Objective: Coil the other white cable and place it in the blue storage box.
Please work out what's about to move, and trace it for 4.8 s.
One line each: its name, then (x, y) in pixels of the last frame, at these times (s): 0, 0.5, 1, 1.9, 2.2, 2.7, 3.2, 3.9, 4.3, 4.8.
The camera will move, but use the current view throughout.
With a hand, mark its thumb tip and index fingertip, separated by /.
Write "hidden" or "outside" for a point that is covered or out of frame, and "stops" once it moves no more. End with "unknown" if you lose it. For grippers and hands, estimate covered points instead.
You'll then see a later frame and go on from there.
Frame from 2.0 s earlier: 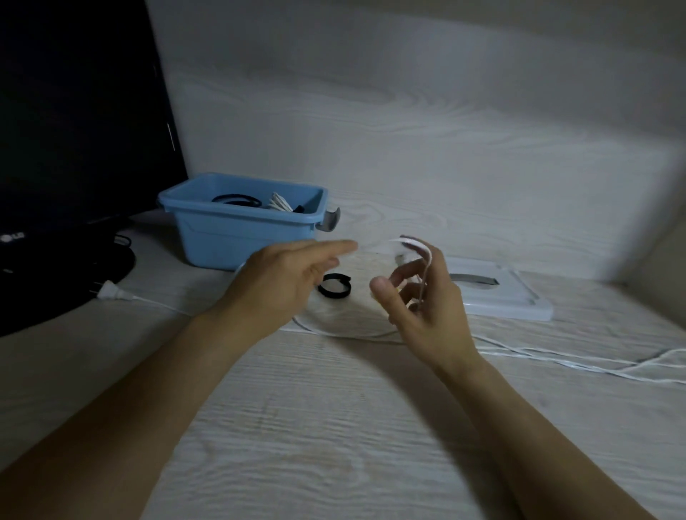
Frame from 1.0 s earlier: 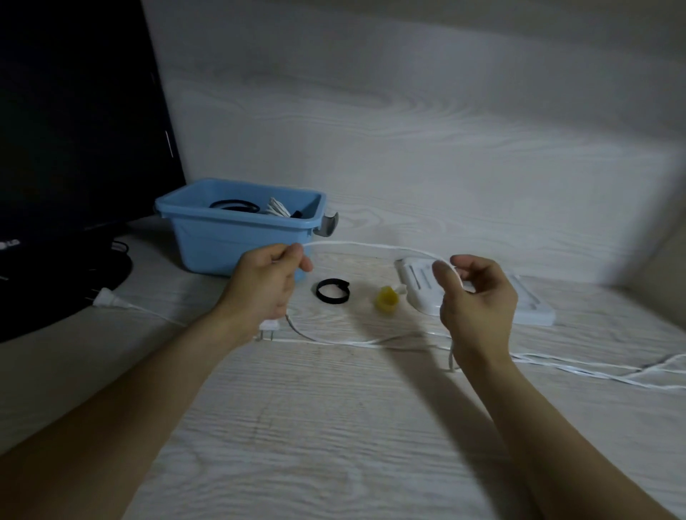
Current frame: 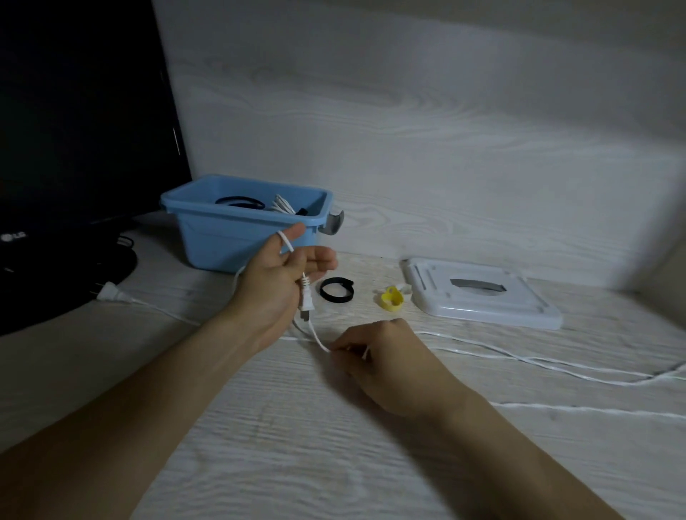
white power cable: (314, 332) (316, 321) (339, 300) (367, 289) (353, 288) (289, 261) (290, 299) (343, 282) (351, 300) (373, 286)
left hand: (300, 252)/(307, 226) (331, 292)/(352, 286) (353, 273)/(323, 318) (362, 282)/(363, 312) (344, 277)/(313, 298) (214, 230)/(229, 252) (262, 231)/(278, 230) (338, 273)/(317, 300) (348, 280)/(355, 312) (353, 264)/(331, 284)
right hand: (340, 353)/(329, 357) (351, 331)/(331, 323) (356, 294)/(357, 291) (390, 278)/(383, 316) (372, 281)/(363, 321) (370, 303)/(374, 309) (341, 338)/(338, 350) (420, 313)/(444, 272) (374, 302)/(370, 292) (400, 285)/(393, 296)

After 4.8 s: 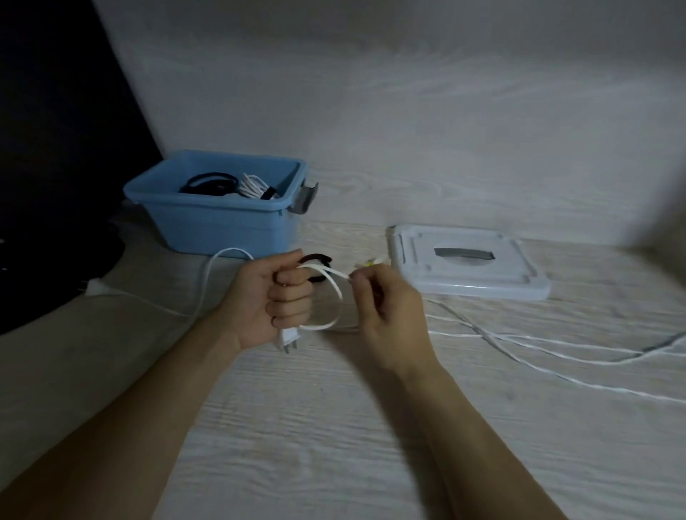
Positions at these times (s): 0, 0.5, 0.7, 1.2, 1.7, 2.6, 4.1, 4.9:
white power cable: (330, 279) (297, 275) (281, 263) (329, 327) (306, 296) (337, 316) (269, 276) (301, 294)
left hand: (309, 257)/(286, 280) (284, 246)/(298, 230) (291, 262)/(288, 229) (334, 290)/(324, 319) (319, 268)/(319, 269) (322, 279)/(303, 311) (224, 249)/(229, 264) (301, 266)/(311, 262)
right hand: (359, 275)/(352, 287) (331, 313)/(327, 300) (301, 340)/(284, 310) (294, 319)/(322, 314) (335, 300)/(342, 301) (345, 302)/(341, 324) (359, 303)/(358, 310) (327, 327)/(317, 331)

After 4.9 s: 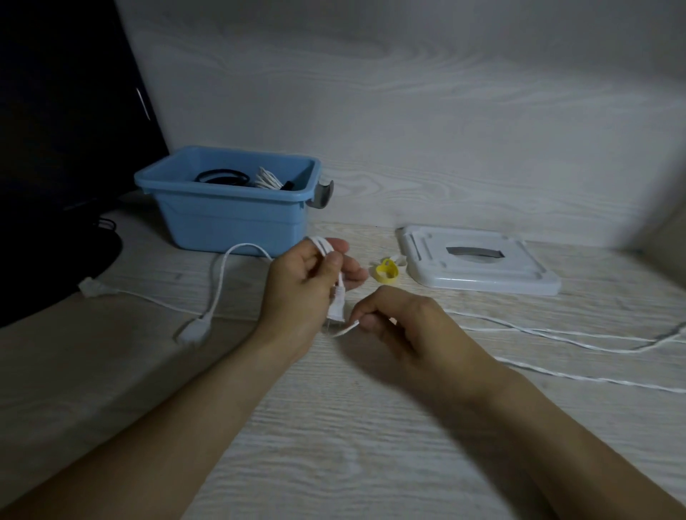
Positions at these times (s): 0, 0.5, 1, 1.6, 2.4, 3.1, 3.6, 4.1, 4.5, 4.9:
white power cable: (336, 281) (340, 283) (376, 320) (345, 278) (315, 272) (351, 300) (370, 324) (304, 254) (315, 260) (316, 263)
left hand: (333, 254)/(346, 248) (351, 286)/(360, 276) (371, 280)/(353, 308) (309, 242)/(298, 268) (312, 282)/(324, 259) (369, 310)/(364, 319) (378, 280)/(339, 314) (233, 210)/(264, 240) (293, 220)/(304, 241) (262, 219)/(272, 247)
right hand: (364, 314)/(353, 319) (376, 299)/(367, 304) (386, 283)/(368, 309) (383, 290)/(384, 306) (362, 345)/(331, 328) (359, 326)/(350, 323) (376, 291)/(375, 308) (376, 301)/(373, 296) (367, 322)/(354, 313) (384, 311)/(373, 316)

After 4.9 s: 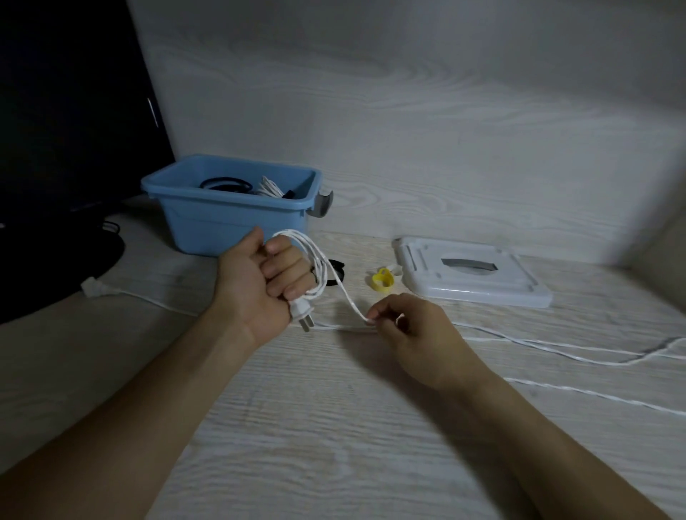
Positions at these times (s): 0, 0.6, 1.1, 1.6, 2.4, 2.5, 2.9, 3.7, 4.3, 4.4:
white power cable: (314, 268) (320, 288) (360, 339) (360, 341) (292, 281) (291, 280) (349, 298) (328, 278) (287, 279) (300, 276)
left hand: (263, 224)/(272, 250) (317, 251)/(326, 259) (377, 291)/(375, 341) (369, 293)/(327, 326) (248, 230)/(262, 252) (266, 228)/(273, 254) (372, 276)/(363, 310) (294, 240)/(288, 269) (279, 241)/(275, 253) (306, 254)/(300, 257)
right hand: (378, 317)/(367, 321) (361, 359)/(341, 362) (359, 312)/(377, 316) (363, 306)/(373, 316) (352, 339)/(334, 335) (350, 346)/(325, 334) (356, 314)/(360, 308) (383, 291)/(377, 300) (322, 380)/(325, 372) (333, 363)/(326, 368)

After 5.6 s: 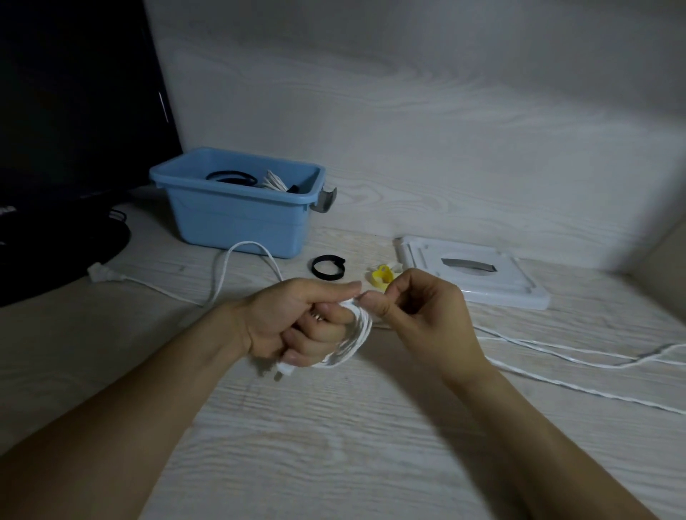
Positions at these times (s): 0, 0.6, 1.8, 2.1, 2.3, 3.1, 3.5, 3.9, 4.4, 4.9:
white power cable: (354, 327) (305, 266) (360, 312) (344, 279) (299, 266) (351, 285) (350, 300) (327, 266) (301, 261) (381, 318)
left hand: (362, 286)/(322, 310) (289, 211)/(309, 235) (359, 269)/(330, 306) (289, 217)/(299, 261) (241, 206)/(278, 237) (372, 274)/(366, 325) (354, 264)/(322, 300) (287, 220)/(285, 250) (295, 212)/(307, 243) (377, 287)/(353, 339)
right hand: (364, 293)/(386, 307) (352, 327)/(342, 327) (373, 289)/(386, 306) (381, 286)/(370, 295) (369, 316)/(350, 312) (354, 311)/(375, 311) (378, 286)/(382, 301) (372, 298)/(363, 309) (335, 341)/(315, 338) (348, 321)/(373, 315)

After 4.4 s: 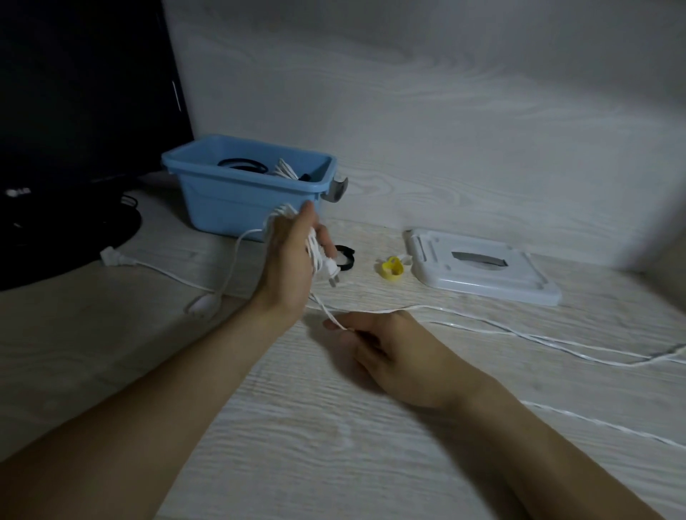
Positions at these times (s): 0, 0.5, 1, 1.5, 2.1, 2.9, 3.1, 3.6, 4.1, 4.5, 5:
white power cable: (313, 249) (393, 308) (359, 270) (305, 249) (390, 308) (350, 261) (312, 245) (326, 238) (372, 335) (363, 296) (308, 240)
left hand: (308, 199)/(319, 230) (389, 277)/(364, 329) (339, 213)/(326, 247) (303, 201)/(303, 214) (390, 274)/(369, 318) (313, 204)/(314, 237) (285, 198)/(304, 224) (363, 235)/(353, 263) (395, 282)/(363, 335) (364, 247)/(324, 276) (271, 196)/(280, 227)
right hand: (346, 330)/(325, 326) (359, 309)/(385, 304) (387, 276)/(372, 271) (354, 332)/(331, 321) (356, 306)/(375, 304) (398, 279)/(382, 276) (373, 300)/(360, 297) (351, 313)/(341, 316) (362, 325)/(388, 310) (390, 277)/(399, 306) (382, 312)/(365, 303)

